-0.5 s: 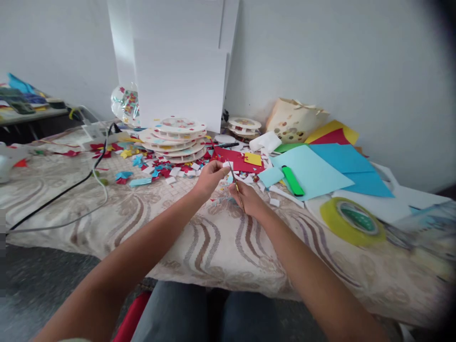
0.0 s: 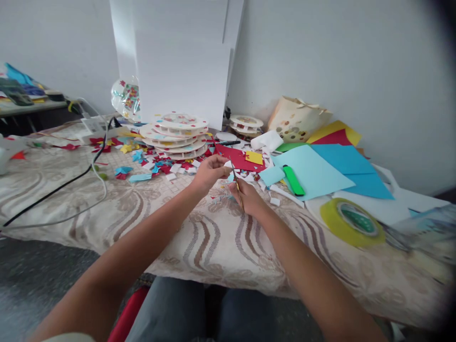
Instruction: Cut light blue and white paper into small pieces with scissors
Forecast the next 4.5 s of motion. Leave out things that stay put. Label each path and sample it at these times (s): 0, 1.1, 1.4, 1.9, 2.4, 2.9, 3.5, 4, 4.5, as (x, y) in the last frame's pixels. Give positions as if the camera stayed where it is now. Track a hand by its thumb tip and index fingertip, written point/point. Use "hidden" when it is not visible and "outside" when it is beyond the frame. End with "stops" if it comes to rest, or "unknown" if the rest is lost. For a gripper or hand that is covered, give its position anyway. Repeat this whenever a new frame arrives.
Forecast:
right hand: (230, 184)/(232, 192) (229, 186)/(236, 196) stops

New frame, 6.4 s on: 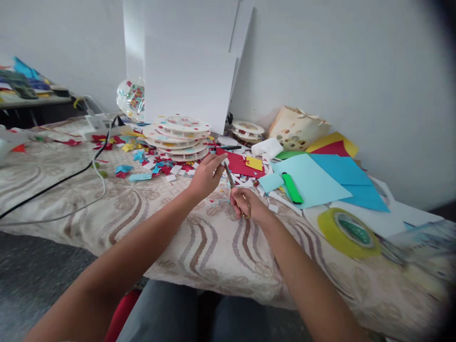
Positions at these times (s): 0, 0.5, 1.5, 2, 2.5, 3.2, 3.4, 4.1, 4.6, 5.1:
small white paper piece: (225, 162) (224, 163) (223, 166) (225, 165) (228, 167) (227, 170) (229, 169) (231, 171) (224, 179) (229, 175)
left hand: (220, 167)/(228, 157) (221, 167)/(225, 158) (220, 171)/(227, 167) (228, 169)/(223, 164) (223, 169)/(229, 166) (223, 172)/(228, 169) (225, 172)/(228, 168) (225, 173)/(233, 170) (219, 183)/(223, 185) (225, 178)/(229, 177)
right hand: (233, 188)/(233, 206) (234, 187)/(233, 206) (227, 190)/(234, 207) (248, 178)/(240, 205) (226, 188)/(232, 207) (227, 190)/(235, 205) (236, 180)/(232, 203) (236, 182)/(232, 206) (233, 197)/(243, 196) (232, 183)/(232, 202)

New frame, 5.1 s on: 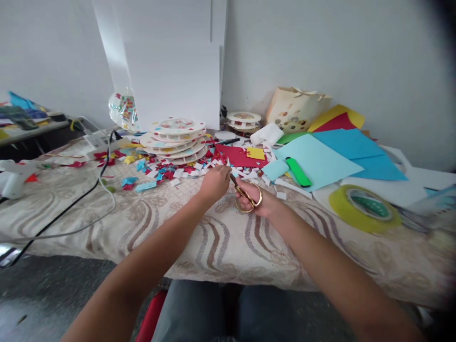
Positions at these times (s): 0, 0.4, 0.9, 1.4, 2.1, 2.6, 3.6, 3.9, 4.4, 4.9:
gold-handled scissors: (239, 188) (249, 182) (246, 188) (245, 188) (239, 191) (237, 187) stops
small white paper piece: (231, 170) (232, 169) (233, 167) (231, 166) (229, 171) (227, 173) (228, 163) (228, 166) (226, 164) (219, 158)
left hand: (228, 174)/(232, 172) (231, 167)/(231, 164) (231, 165)/(228, 176) (232, 165)/(234, 167) (234, 167)/(226, 174) (231, 168)/(222, 175) (229, 163)/(229, 172) (232, 165)/(224, 173) (220, 157)/(231, 160) (223, 156)/(221, 163)
right hand: (235, 178)/(238, 196) (249, 166)/(249, 187) (241, 173)/(244, 194) (238, 177)/(243, 196) (233, 179)/(238, 198) (231, 191)/(240, 195) (229, 187)/(236, 195) (235, 189)/(243, 189) (233, 182)/(238, 194) (232, 187)/(241, 193)

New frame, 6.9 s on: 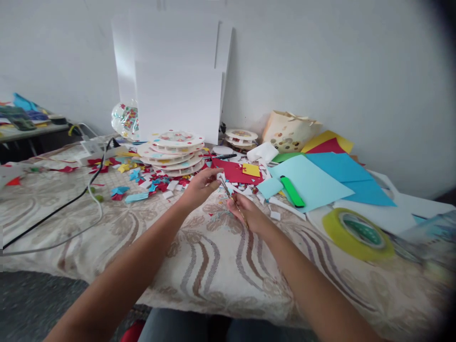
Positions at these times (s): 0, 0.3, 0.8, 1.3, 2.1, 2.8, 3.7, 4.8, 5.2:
small white paper piece: (219, 177) (217, 181) (215, 184) (214, 185) (215, 187) (215, 185) (221, 177) (224, 180) (217, 178)
left hand: (222, 184)/(226, 172) (218, 188)/(221, 177) (216, 191)/(222, 182) (216, 191)/(218, 184) (217, 194)/(219, 187) (219, 192)/(221, 186) (224, 181)/(228, 176) (227, 182)/(232, 183) (220, 176)/(223, 175)
right hand: (227, 201)/(231, 209) (228, 201)/(232, 209) (227, 205)/(232, 212) (225, 210)/(233, 212) (229, 210)/(239, 216) unknown

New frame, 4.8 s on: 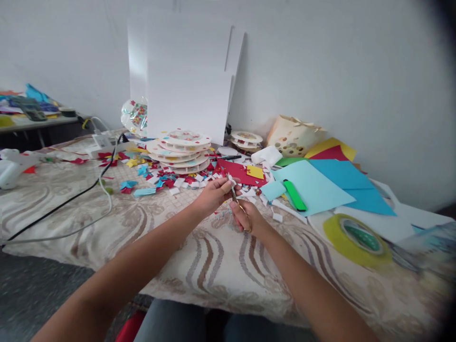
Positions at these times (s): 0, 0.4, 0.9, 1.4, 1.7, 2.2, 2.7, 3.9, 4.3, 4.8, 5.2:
gold-handled scissors: (237, 202) (231, 201) (231, 199) (243, 194) (242, 200) (241, 204) (239, 203) stops
small white paper piece: (232, 180) (225, 178) (216, 170) (221, 172) (228, 179) (225, 181) (224, 183) (228, 176) (228, 176) (229, 179) (229, 185)
left hand: (235, 182)/(239, 183) (228, 176)/(231, 175) (220, 171)/(219, 164) (224, 174)/(224, 170) (229, 185)/(230, 178) (229, 188)/(229, 169) (228, 187)/(226, 161) (227, 186)/(230, 185) (228, 184)/(229, 185) (229, 189)/(229, 189) (232, 189)/(228, 185)
right hand: (231, 203)/(236, 217) (226, 206)/(233, 218) (227, 205)/(234, 216) (239, 200)/(241, 207) (236, 209)/(242, 211) (233, 210)/(242, 214) stops

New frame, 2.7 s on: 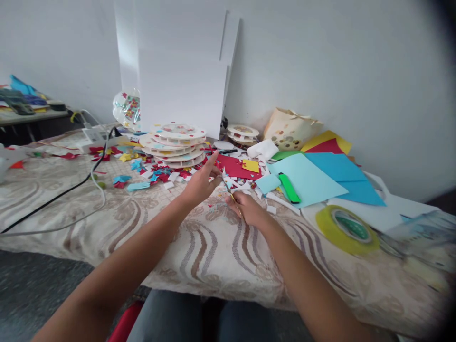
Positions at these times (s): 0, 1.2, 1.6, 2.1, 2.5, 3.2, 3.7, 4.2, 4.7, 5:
gold-handled scissors: (232, 196) (232, 194) (231, 192) (233, 193) (232, 193) (246, 183) (239, 189) (234, 191) stops
left hand: (221, 180)/(219, 153) (220, 179)/(223, 178) (221, 177)/(222, 178) (222, 182)/(222, 182) (225, 182)/(222, 178) (224, 191)/(226, 189) (221, 180)/(222, 179) (222, 175)/(222, 176) (227, 183)/(223, 179) (228, 181)/(224, 178)
right hand: (225, 199)/(234, 208) (225, 194)/(230, 207) (225, 194)/(231, 207) (227, 194)/(232, 207) (226, 196)/(233, 207) (242, 179)/(241, 194) (232, 190)/(240, 201) (228, 195)/(237, 206) stops

